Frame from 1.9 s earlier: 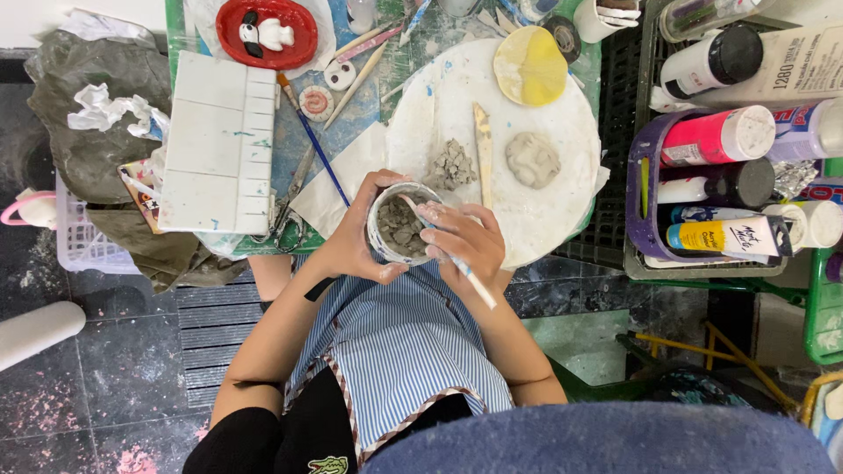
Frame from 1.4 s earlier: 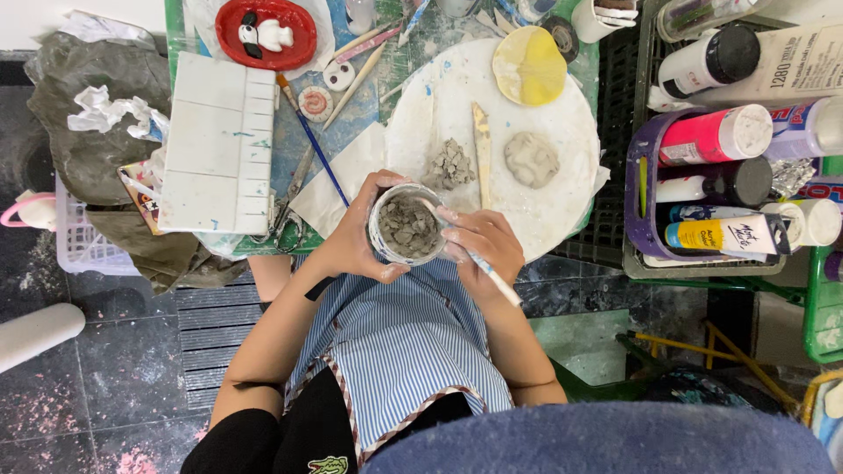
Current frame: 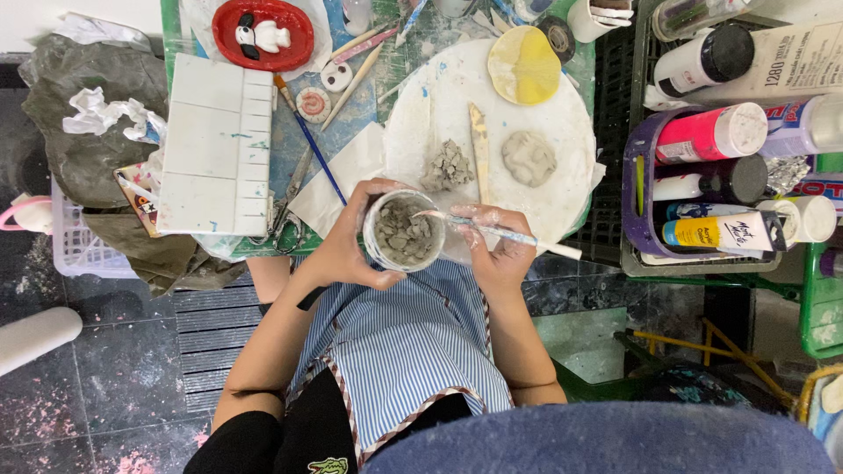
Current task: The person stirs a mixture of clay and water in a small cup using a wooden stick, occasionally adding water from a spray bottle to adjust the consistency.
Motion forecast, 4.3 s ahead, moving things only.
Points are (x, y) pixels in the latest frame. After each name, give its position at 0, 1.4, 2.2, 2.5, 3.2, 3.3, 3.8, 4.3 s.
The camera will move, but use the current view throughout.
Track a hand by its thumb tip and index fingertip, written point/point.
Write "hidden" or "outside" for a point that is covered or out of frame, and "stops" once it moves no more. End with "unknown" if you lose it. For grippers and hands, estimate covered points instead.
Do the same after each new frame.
small cup of grey clay: (403, 230) (315, 256) (316, 260) (317, 261) (319, 260) (320, 260) (321, 260) (345, 245)
white-handled paintbrush: (498, 233) (461, 133) (356, 129) (346, 108) stops
left hand: (402, 276)/(397, 189) (324, 299)/(301, 210) (325, 300)/(299, 218) (326, 302)/(300, 220) (327, 302)/(302, 219) (328, 301)/(302, 218) (329, 300)/(304, 218) (358, 290)/(320, 201)
right hand: (467, 225)/(483, 220) (440, 158)/(467, 159) (375, 207)/(381, 196) (383, 196)/(385, 191) (372, 164)/(368, 164) (362, 157)/(348, 155) (346, 162)/(349, 167) (374, 218)/(373, 213)

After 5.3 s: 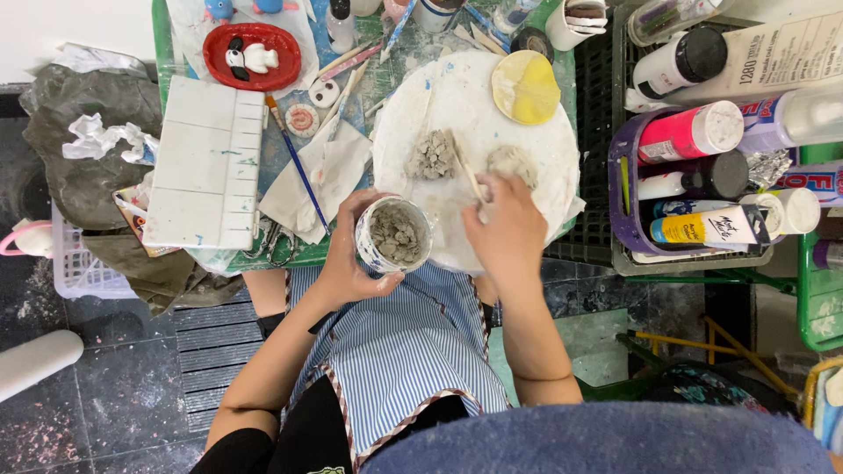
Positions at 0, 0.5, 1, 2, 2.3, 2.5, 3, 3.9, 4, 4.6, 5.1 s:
small cup of grey clay: (393, 236) (400, 234) (409, 240) (409, 246) (410, 243) (406, 240) (410, 240) (392, 234) (390, 233) (404, 231) (413, 234)
flat wooden sculpting stick: (469, 175) (450, 238) (442, 209) (438, 215) (433, 219) (446, 218) (442, 213) (439, 229) (444, 223) (457, 212) (452, 220)
left hand: (401, 275)/(375, 192) (425, 278)/(388, 189) (436, 271)/(393, 200) (424, 283)/(408, 208) (419, 286)/(412, 205) (419, 282)/(408, 202) (430, 276)/(409, 200) (393, 280)/(401, 194) (396, 280)/(397, 191) (427, 269)/(400, 189) (440, 273)/(393, 204)
right hand: (474, 206)/(482, 177) (463, 247)/(479, 241) (443, 213)/(463, 209) (430, 219)/(451, 216) (430, 228)/(450, 221) (453, 227)/(474, 234) (435, 221)/(456, 225) (446, 243)/(459, 231) (460, 237)/(471, 230) (489, 232)/(478, 210) (476, 240)/(467, 212)

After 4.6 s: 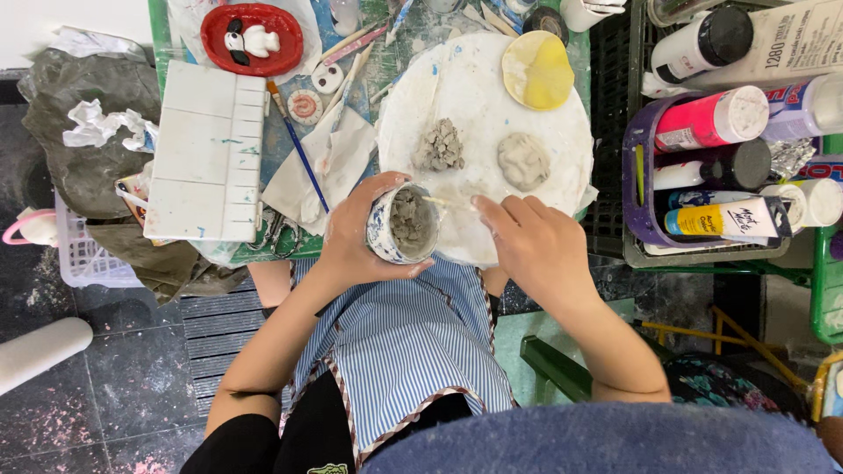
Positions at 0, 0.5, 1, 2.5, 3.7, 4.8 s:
flat wooden sculpting stick: (457, 204) (450, 213) (441, 210) (441, 193) (451, 211) (472, 225)
left hand: (427, 262)/(398, 180) (440, 267)/(392, 196) (439, 259)/(393, 195) (436, 249)/(400, 182) (417, 252)/(389, 175) (427, 263)/(388, 188)
right hand: (491, 225)/(479, 202) (477, 233)/(469, 205) (457, 227)/(472, 227) (438, 193)/(452, 191) (476, 229)/(457, 196) (497, 237)/(487, 220)

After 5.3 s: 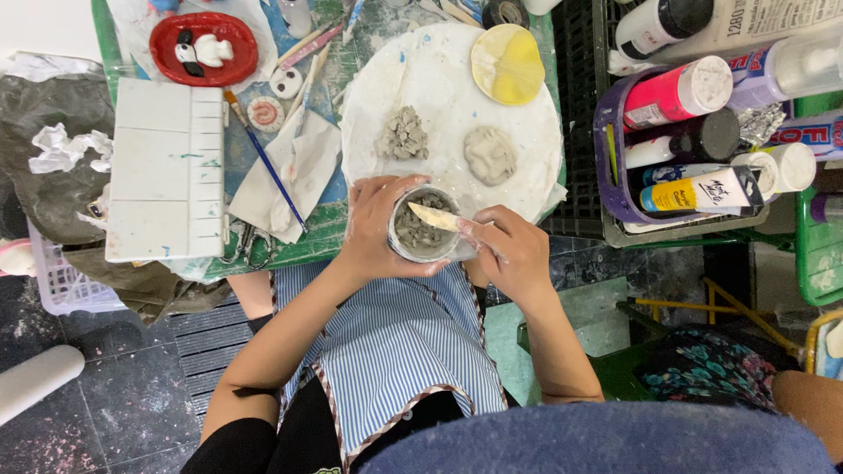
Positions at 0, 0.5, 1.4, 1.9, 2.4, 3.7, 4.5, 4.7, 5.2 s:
small cup of grey clay: (424, 224) (421, 218) (415, 214) (411, 212) (413, 214) (375, 224) (427, 215) stops
flat wooden sculpting stick: (450, 222) (465, 230) (448, 212) (504, 219) (445, 221) (463, 221) (491, 195) (487, 181) (492, 211)
left hand: (442, 260)/(419, 181) (435, 254)/(421, 177) (430, 251)/(413, 175) (425, 249)/(410, 175) (427, 251)/(412, 174) (404, 257)/(365, 185) (445, 254)/(415, 178) stops
right hand: (472, 236)/(463, 222) (488, 244)/(477, 230) (466, 219)/(464, 209) (514, 226)/(513, 217) (467, 235)/(453, 222) (474, 232)/(472, 220) (477, 213)/(475, 207) (497, 202)/(497, 186) (525, 225)/(513, 205)

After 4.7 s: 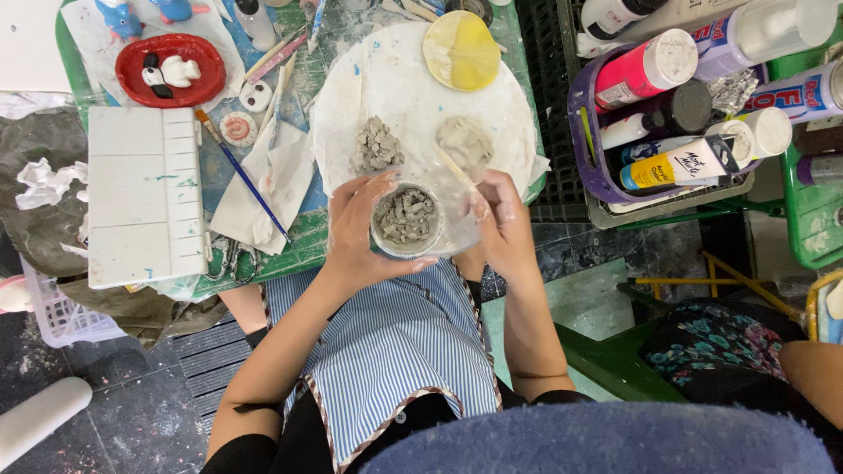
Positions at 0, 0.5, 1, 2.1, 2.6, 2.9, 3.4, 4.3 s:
small cup of grey clay: (406, 219) (406, 220) (406, 221) (387, 221) (395, 220) (398, 221) stops
flat wooden sculpting stick: (464, 180) (468, 211) (465, 208) (450, 222) (453, 229) (470, 222) (448, 221) (449, 227)
left hand: (427, 263)/(390, 185) (429, 258)/(391, 180) (429, 260)/(395, 181) (408, 262)/(371, 192) (412, 262)/(385, 199) (413, 264)/(391, 199) (427, 247)/(411, 213) (425, 232)/(429, 224)
right hand: (475, 201)/(474, 185) (503, 223)/(488, 204) (490, 222)/(484, 203) (467, 238)/(452, 222) (472, 241)/(459, 219) (478, 235)/(465, 224) (468, 231)/(457, 220) (469, 239)/(463, 234)

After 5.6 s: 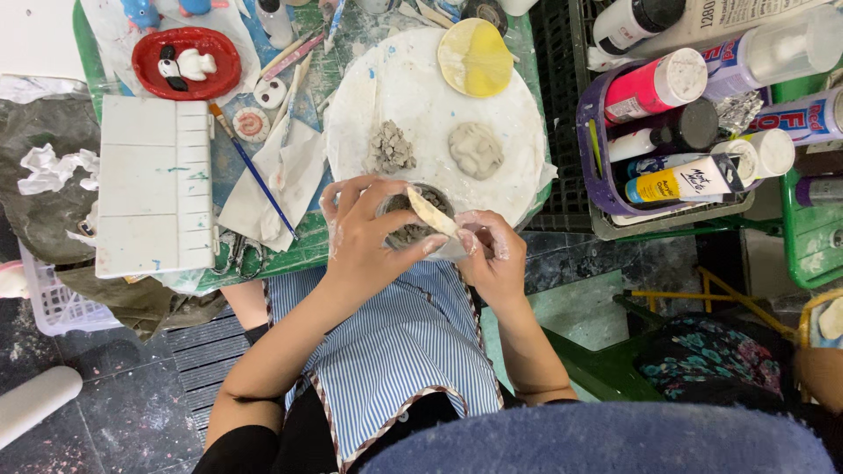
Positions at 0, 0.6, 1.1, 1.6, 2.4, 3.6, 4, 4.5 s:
flat wooden sculpting stick: (441, 221) (444, 221) (444, 222) (446, 228) (476, 231) (471, 224) (474, 234) (496, 211)
left hand: (438, 243)/(419, 220) (420, 236)/(424, 226) (428, 238)/(426, 224) (429, 233)/(421, 197) (418, 213)/(425, 194) (441, 238)/(432, 235) (437, 229)/(447, 218) (426, 232)/(416, 228)
right hand: (464, 231)/(464, 217) (468, 233)/(464, 225) (466, 236)/(465, 230) (471, 237)/(471, 228) (503, 247)/(505, 236) (498, 240)/(497, 235) (493, 249)/(490, 238) (513, 231)/(518, 221)

